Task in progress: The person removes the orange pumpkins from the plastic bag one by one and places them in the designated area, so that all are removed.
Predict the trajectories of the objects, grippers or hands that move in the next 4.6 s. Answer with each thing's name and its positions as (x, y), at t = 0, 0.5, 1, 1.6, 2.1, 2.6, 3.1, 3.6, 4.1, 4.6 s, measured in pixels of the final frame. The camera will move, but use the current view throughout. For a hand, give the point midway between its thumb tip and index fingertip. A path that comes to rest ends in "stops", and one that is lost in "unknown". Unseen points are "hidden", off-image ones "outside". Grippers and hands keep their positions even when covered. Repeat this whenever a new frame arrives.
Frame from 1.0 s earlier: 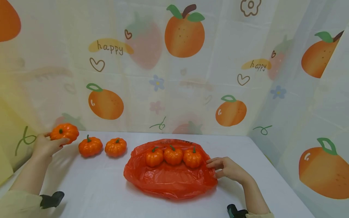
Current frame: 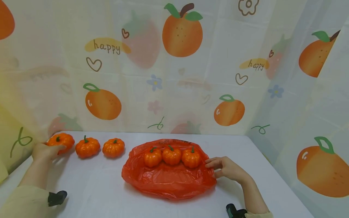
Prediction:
left hand: (53, 145) (55, 148) (55, 146) (54, 145) (51, 144) (52, 139) (60, 135) (83, 132) (108, 133) (129, 136)

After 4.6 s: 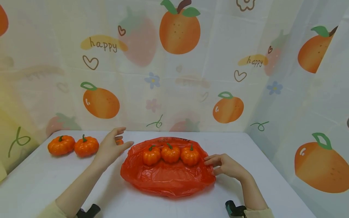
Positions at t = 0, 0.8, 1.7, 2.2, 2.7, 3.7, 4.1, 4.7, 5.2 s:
left hand: (127, 135) (153, 149) (154, 148) (156, 150) (155, 151) (152, 152) (150, 153) (150, 155) (149, 155)

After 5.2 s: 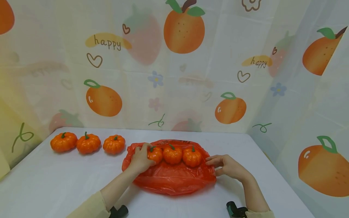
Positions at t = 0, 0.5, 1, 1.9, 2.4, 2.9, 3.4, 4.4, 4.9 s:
small orange pumpkin: (154, 155) (155, 156) (155, 156) (156, 152) (151, 148) (141, 143) (130, 142) (112, 148) (108, 157)
left hand: (150, 154) (151, 156) (151, 155) (153, 149) (148, 144) (138, 141) (127, 139) (106, 146) (102, 154)

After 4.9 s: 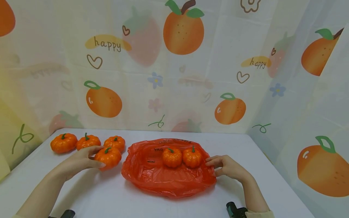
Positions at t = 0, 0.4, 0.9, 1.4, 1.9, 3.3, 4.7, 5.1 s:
small orange pumpkin: (108, 157) (106, 161) (105, 163) stops
left hand: (102, 155) (101, 156) (101, 159) (99, 160) (98, 161) (102, 150) (149, 142) (156, 145)

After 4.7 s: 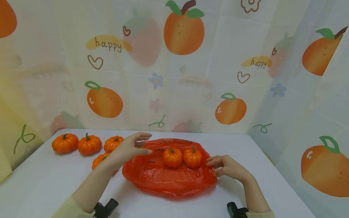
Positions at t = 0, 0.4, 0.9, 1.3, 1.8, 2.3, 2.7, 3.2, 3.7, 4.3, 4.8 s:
left hand: (149, 142) (156, 146) (161, 150) (164, 151) (166, 152) stops

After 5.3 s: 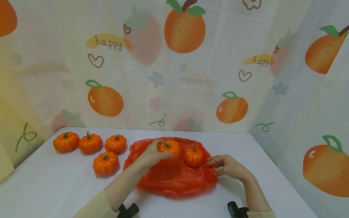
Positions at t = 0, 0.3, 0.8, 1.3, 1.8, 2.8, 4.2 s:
small orange pumpkin: (169, 151) (166, 149) (156, 143) (143, 139) (127, 136) (97, 139) (79, 154)
left hand: (164, 148) (161, 146) (151, 140) (138, 136) (121, 132) (90, 135) (73, 150)

